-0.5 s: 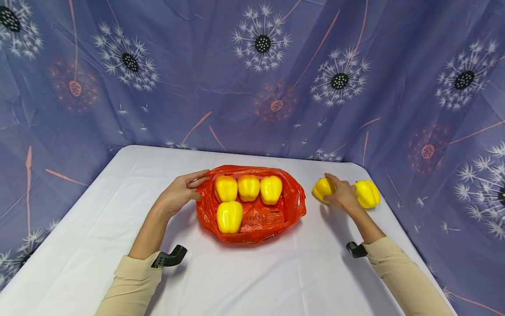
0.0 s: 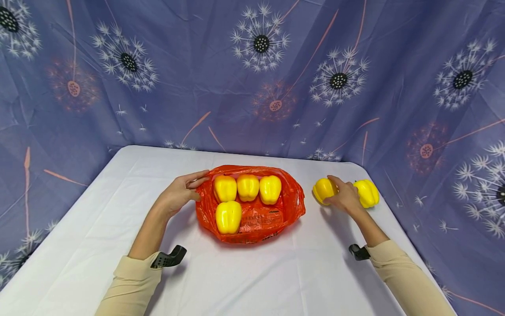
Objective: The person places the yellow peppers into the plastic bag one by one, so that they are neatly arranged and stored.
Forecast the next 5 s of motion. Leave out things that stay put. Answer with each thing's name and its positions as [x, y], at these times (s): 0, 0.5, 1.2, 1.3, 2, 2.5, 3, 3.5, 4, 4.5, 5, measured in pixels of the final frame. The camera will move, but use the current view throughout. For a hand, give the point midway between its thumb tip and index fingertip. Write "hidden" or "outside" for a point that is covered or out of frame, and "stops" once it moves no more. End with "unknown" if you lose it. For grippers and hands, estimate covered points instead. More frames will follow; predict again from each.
yellow bell pepper: [324, 190] [325, 191] [325, 191] [325, 191] [325, 188] [325, 184] [319, 177] [307, 177] [292, 182] [279, 189] [268, 200]
right hand: [328, 189] [329, 190] [327, 188] [326, 188] [326, 186] [325, 181] [319, 174] [306, 175] [291, 179] [275, 187] [264, 199]

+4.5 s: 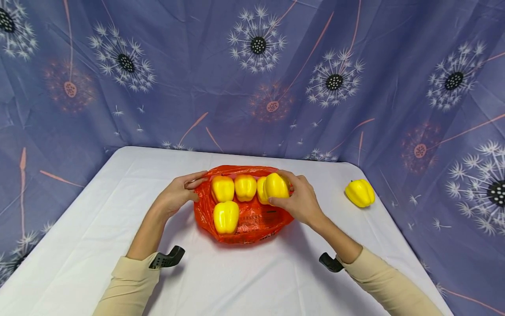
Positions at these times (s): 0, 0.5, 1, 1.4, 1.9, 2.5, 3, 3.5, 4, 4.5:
yellow bell pepper: [276, 189] [265, 199] [259, 207] [255, 209] [252, 211] [250, 211] stops
right hand: [273, 187] [261, 198] [254, 206] [250, 209] [246, 211] stops

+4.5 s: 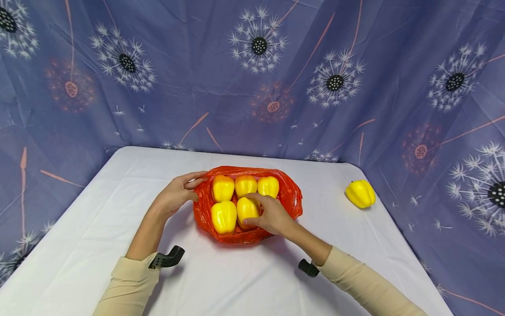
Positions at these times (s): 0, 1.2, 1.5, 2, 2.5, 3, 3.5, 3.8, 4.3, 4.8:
right hand: [244, 211] [271, 192] [286, 188] [313, 183] [337, 178] [355, 180] [360, 183] [360, 185] [360, 187] [363, 189]

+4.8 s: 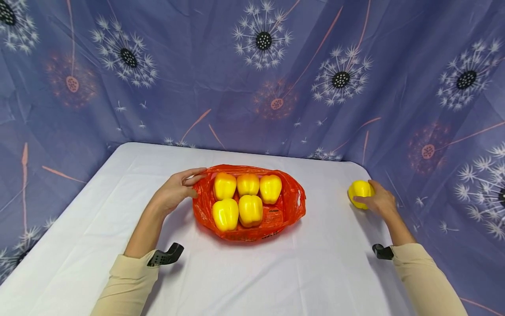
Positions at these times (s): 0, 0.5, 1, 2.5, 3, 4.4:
yellow bell pepper: [361, 195] [359, 197] [359, 198] [342, 181] [322, 178] [278, 201]
right hand: [367, 189] [366, 192] [365, 194] [342, 175] [321, 173] [276, 199]

